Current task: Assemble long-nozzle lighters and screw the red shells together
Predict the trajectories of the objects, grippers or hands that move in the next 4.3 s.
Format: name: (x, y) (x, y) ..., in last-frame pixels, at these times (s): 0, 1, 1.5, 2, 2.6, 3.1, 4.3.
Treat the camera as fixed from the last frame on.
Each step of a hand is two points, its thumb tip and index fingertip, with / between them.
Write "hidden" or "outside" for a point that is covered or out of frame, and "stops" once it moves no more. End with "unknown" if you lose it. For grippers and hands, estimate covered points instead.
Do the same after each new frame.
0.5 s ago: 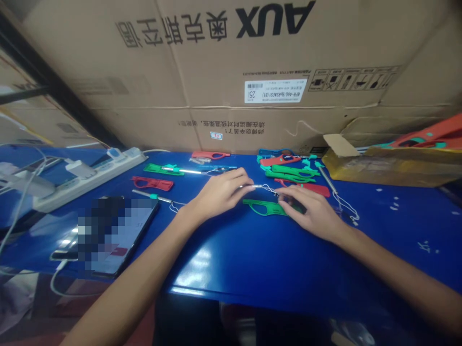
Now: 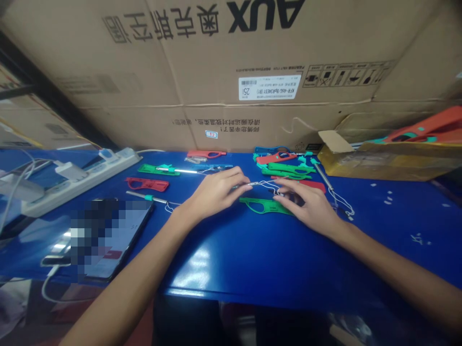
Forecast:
small igniter with thin white and blue wires: (264, 185) (271, 189) (270, 193) (272, 193) (272, 189) (273, 192) (276, 193)
left hand: (251, 189)/(249, 186) (261, 198)/(267, 183) (265, 199)/(271, 193) (266, 201)/(269, 200) (267, 200)/(277, 186) (262, 200)/(274, 191) (262, 203)/(278, 194)
right hand: (276, 199)/(273, 183) (283, 195)/(272, 189) (282, 198)/(270, 194) (281, 196)/(271, 188) (281, 193)/(270, 191) (280, 196)/(270, 196) (279, 194)/(274, 197)

